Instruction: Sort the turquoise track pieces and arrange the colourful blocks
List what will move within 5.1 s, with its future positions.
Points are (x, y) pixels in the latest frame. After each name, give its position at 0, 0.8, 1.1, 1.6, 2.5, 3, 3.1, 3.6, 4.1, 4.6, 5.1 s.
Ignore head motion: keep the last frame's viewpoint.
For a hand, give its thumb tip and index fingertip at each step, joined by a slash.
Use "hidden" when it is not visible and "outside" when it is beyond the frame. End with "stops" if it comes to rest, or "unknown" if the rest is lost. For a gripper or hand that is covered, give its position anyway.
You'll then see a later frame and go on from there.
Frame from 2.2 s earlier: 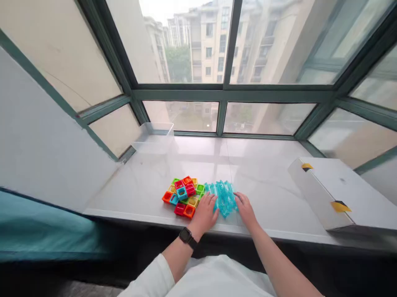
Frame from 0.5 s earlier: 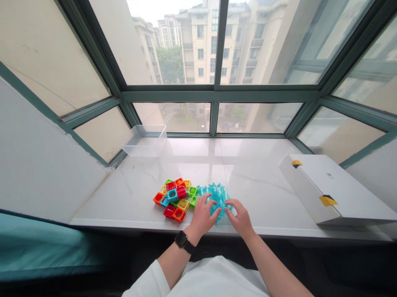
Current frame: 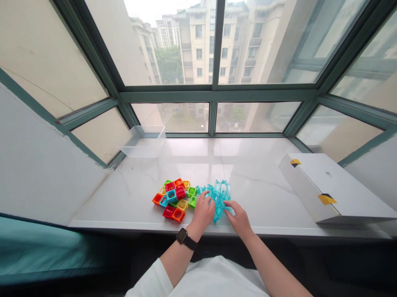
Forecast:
straight turquoise track piece: (211, 194) (206, 191) (214, 190) (220, 190) (226, 184) (230, 182) (233, 182) (266, 182) (260, 181) stops
left hand: (211, 201)/(214, 206) (201, 202)/(201, 209) (208, 206)/(210, 210) (213, 204)/(214, 209) (225, 197)/(225, 203) (233, 198)/(235, 203) (232, 200)/(234, 198) (218, 207)/(220, 198) (219, 207)/(222, 202) stops
right hand: (226, 209)/(223, 203) (225, 211)/(221, 206) (226, 209)/(223, 205) (227, 207)/(223, 204) (233, 204)/(230, 192) (235, 202)/(233, 194) (239, 201)/(238, 192) (267, 194)/(266, 190) (261, 190)/(261, 188) (255, 193)/(252, 190) (227, 204)/(229, 211)

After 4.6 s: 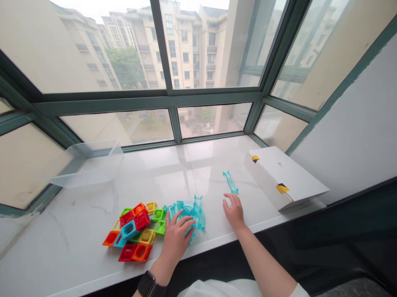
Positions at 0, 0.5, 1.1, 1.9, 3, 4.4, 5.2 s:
straight turquoise track piece: (198, 208) (198, 209) (198, 208) (179, 214) (186, 210) (237, 179) (230, 177)
left hand: (191, 227)/(196, 223) (192, 229)/(196, 221) (191, 230)/(194, 222) (182, 231)/(188, 233) (189, 226)/(193, 223) (191, 227)/(194, 218) (190, 227)/(193, 218)
right hand: (226, 199)/(223, 196) (199, 219)/(203, 227) (201, 218)/(205, 225) (187, 236)/(189, 239) (195, 225)/(193, 216) (237, 190)/(241, 185) (230, 186)/(234, 181)

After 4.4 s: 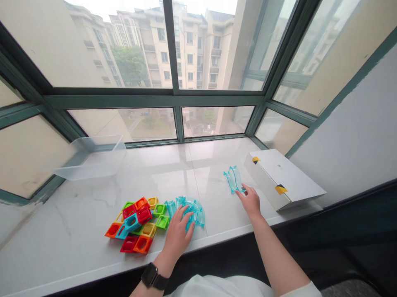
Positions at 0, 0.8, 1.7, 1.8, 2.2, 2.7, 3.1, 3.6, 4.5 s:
straight turquoise track piece: (237, 179) (230, 177) (230, 183) stops
curved turquoise track piece: hidden hidden hidden hidden hidden hidden (197, 212) (196, 216) (195, 203)
right hand: (237, 189)/(241, 185) (230, 185)/(234, 182) (232, 191)/(235, 185) (232, 191)/(234, 185) (231, 192)/(234, 186) (233, 199)/(232, 194) (203, 216)/(199, 207) (202, 212)/(198, 210) (203, 218)/(197, 217)

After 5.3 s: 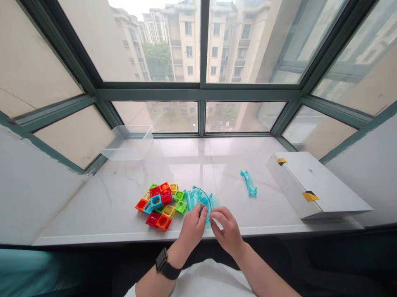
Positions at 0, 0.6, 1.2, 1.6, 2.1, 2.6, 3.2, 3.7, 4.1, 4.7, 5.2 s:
curved turquoise track piece: (205, 199) (216, 199) (238, 182) stops
straight turquoise track piece: hidden hidden hidden hidden hidden hidden hidden (197, 198) (196, 199) (193, 200) (187, 200)
left hand: (206, 208)/(205, 217) (213, 210)/(215, 210) (205, 212)/(208, 212) (204, 212)/(208, 212) (204, 212)/(208, 211) (202, 212)/(206, 213) (201, 212)/(205, 212) (196, 214)/(199, 208) (195, 213)/(197, 207) (188, 206)/(187, 201) (181, 211)/(180, 204)
right hand: (214, 220)/(208, 218) (224, 214)/(219, 213) (242, 195)/(238, 194) (239, 192)/(235, 190) (239, 193)/(236, 191) (239, 193)/(235, 191) (239, 195)/(236, 191) (225, 210)/(221, 206) (209, 222)/(205, 214) (207, 222)/(205, 213) (203, 207)/(202, 194)

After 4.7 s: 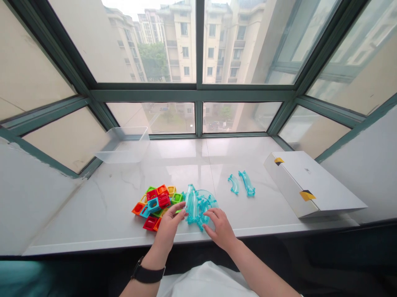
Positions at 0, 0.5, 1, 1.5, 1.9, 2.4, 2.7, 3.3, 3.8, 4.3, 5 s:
straight turquoise track piece: (191, 203) (185, 203) (174, 203) (210, 198) (206, 197) (207, 196) (212, 198) (220, 190) (220, 183) stops
left hand: (187, 209)/(185, 203) (179, 214)/(178, 207) (172, 221)/(170, 213) (204, 217)/(204, 209) (210, 210)/(211, 204) (210, 206)/(210, 211) (211, 204)/(210, 215) (225, 203)/(224, 200) (221, 194)/(220, 184) (218, 193)/(220, 191) (214, 188)/(215, 186)
right hand: (206, 224)/(204, 215) (201, 209)/(201, 196) (198, 212)/(200, 196) (210, 208)/(210, 213) (211, 218)/(205, 216) (212, 216)/(209, 209) (212, 216)/(210, 210) (230, 204)/(230, 192) (228, 197)/(223, 195) (226, 195)/(220, 192) (226, 196)/(220, 192)

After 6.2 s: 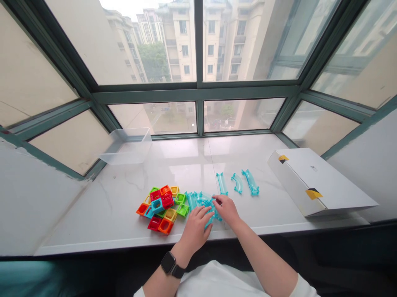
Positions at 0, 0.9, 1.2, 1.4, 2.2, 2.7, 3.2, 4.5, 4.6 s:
curved turquoise track piece: (213, 205) (211, 187) (208, 192) (205, 195) (202, 199) (207, 198) (214, 197) (237, 178) (237, 179)
left hand: (210, 224)/(216, 214) (210, 224)/(216, 217) (208, 214)/(208, 206) (206, 211)/(210, 210) (204, 211)/(206, 220) (202, 193)/(211, 211) (220, 206)/(222, 210) (235, 186)/(236, 186) (234, 186)/(235, 186)
right hand: (215, 201)/(211, 198) (219, 195)/(217, 193) (214, 204)/(214, 200) (210, 211)/(211, 205) (207, 217)/(205, 211) (215, 215)/(211, 210) (224, 209)/(220, 206) (242, 189)/(239, 187) (242, 189)/(239, 188)

